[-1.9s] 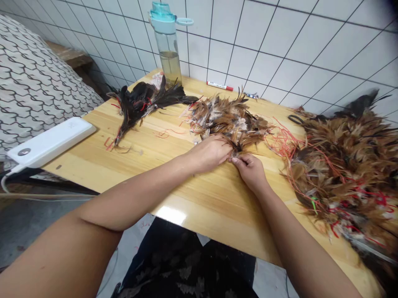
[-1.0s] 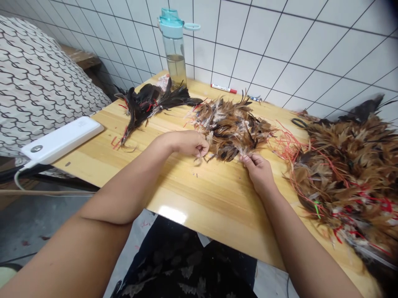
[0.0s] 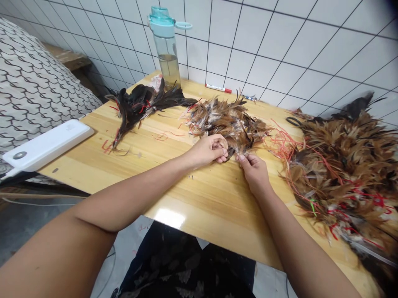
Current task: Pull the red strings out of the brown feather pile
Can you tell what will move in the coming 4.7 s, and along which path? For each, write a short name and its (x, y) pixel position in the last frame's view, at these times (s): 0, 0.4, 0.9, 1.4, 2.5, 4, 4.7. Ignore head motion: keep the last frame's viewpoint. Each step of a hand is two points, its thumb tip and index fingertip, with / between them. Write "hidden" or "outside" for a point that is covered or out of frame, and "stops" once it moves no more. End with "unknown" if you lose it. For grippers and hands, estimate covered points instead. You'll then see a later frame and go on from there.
small bunch of brown feathers: (242, 145) (238, 146) (238, 147) (241, 145) (253, 138) (258, 137) (266, 144)
red string with white scrap: hidden hidden hidden hidden (187, 108) (193, 81) (250, 126)
left hand: (230, 152)/(227, 149) (231, 155)/(230, 156) (230, 156)/(228, 159) (232, 158)/(231, 155) (182, 104)/(184, 109) (188, 81)/(188, 83) (239, 125)/(240, 126)
right hand: (238, 155)/(236, 160) (235, 158)/(234, 165) (233, 158)/(232, 165) (232, 159)/(230, 165) (243, 153)/(241, 159) (250, 153)/(248, 158) (254, 153)/(255, 155)

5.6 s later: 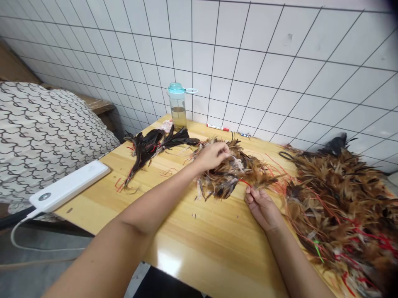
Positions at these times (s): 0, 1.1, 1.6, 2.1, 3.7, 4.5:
red string with white scrap: (237, 161) (192, 150) (200, 132) (219, 140) hidden hidden
left hand: (227, 155)/(227, 156) (188, 149)/(187, 149) (201, 130)/(198, 129) (217, 142)/(216, 143) (238, 179)/(236, 180) (245, 191)/(247, 193)

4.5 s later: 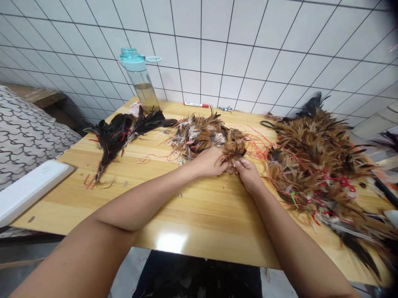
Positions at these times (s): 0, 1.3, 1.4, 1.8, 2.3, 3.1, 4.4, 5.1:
small bunch of brown feathers: (234, 151) (230, 153) (229, 153) (229, 153) (216, 164) (229, 150) (236, 144) (235, 145)
left hand: (228, 162)/(231, 164) (234, 165)/(234, 164) (236, 167)/(235, 164) (234, 169)/(229, 169) (231, 160)/(223, 160) (236, 160)/(230, 161) (233, 155)/(227, 159) (232, 157)/(230, 160)
right hand: (231, 160)/(233, 167) (230, 163)/(231, 170) (229, 164)/(230, 171) (225, 167)/(226, 173) (225, 165)/(225, 163) (231, 160)/(231, 169) (237, 158)/(237, 166) (238, 158)/(237, 165)

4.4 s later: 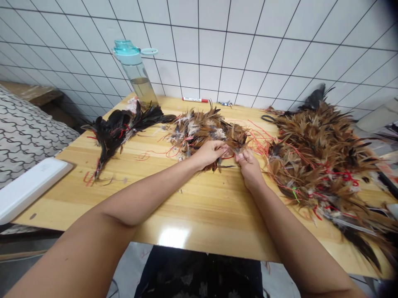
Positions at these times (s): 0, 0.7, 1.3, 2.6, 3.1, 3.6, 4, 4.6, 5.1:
small bunch of brown feathers: (236, 139) (235, 140) (232, 149) (213, 169) (215, 157) (212, 170) (234, 140) (225, 152) (220, 159)
left hand: (233, 150)/(227, 154) (232, 153)/(230, 155) (236, 157)/(233, 160) (225, 153)/(226, 156) (235, 163)/(235, 167) (227, 154)/(226, 158) (228, 154)/(225, 158) (234, 162)/(234, 163) (225, 156)/(225, 160)
right hand: (238, 153)/(238, 162) (238, 153)/(238, 161) (234, 163)/(230, 162) (228, 165)/(226, 172) (241, 158)/(236, 163) (228, 166)/(224, 170) (234, 154)/(235, 162) (235, 161)/(232, 166) (228, 160)/(229, 171)

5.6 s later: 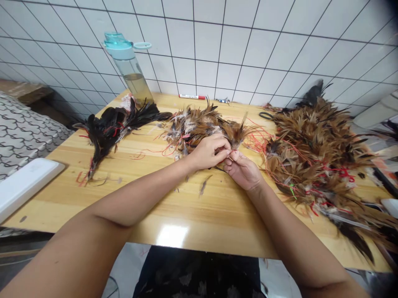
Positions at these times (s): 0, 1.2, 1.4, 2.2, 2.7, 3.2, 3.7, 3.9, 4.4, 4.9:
small bunch of brown feathers: (235, 136) (233, 138) (231, 137) (227, 142) (226, 143) (221, 149) (213, 158) (214, 159) (217, 158) (218, 158)
right hand: (231, 153)/(234, 156) (228, 156)/(228, 163) (228, 156)/(232, 164) (231, 158)/(234, 167) (230, 150)/(233, 163) (227, 153)/(232, 161) (233, 150)/(234, 153) (229, 154)/(228, 154) (227, 158)/(226, 159) (227, 156)/(225, 155)

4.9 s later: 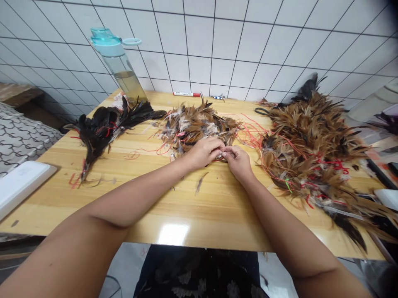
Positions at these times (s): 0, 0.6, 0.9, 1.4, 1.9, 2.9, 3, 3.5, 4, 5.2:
small bunch of brown feathers: (214, 155) (213, 155) (214, 155) (214, 155) (212, 156) (214, 155) (214, 156) (214, 158) (220, 155) (242, 130)
left hand: (221, 151)/(223, 153) (222, 152)/(222, 152) (222, 152)/(220, 152) (222, 152)/(220, 152) (217, 154)/(218, 154) (225, 148)/(218, 146) (227, 149)/(219, 148) (218, 148)/(218, 148) (227, 152)/(221, 157) (219, 144)/(222, 142)
right hand: (223, 153)/(221, 152) (224, 153)/(225, 154) (225, 151)/(226, 151) (229, 149)/(230, 150) (233, 145)/(235, 147) (224, 155)/(224, 164) (222, 158)/(223, 166) (220, 160)/(219, 164) (228, 154)/(226, 157) (238, 145)/(235, 152)

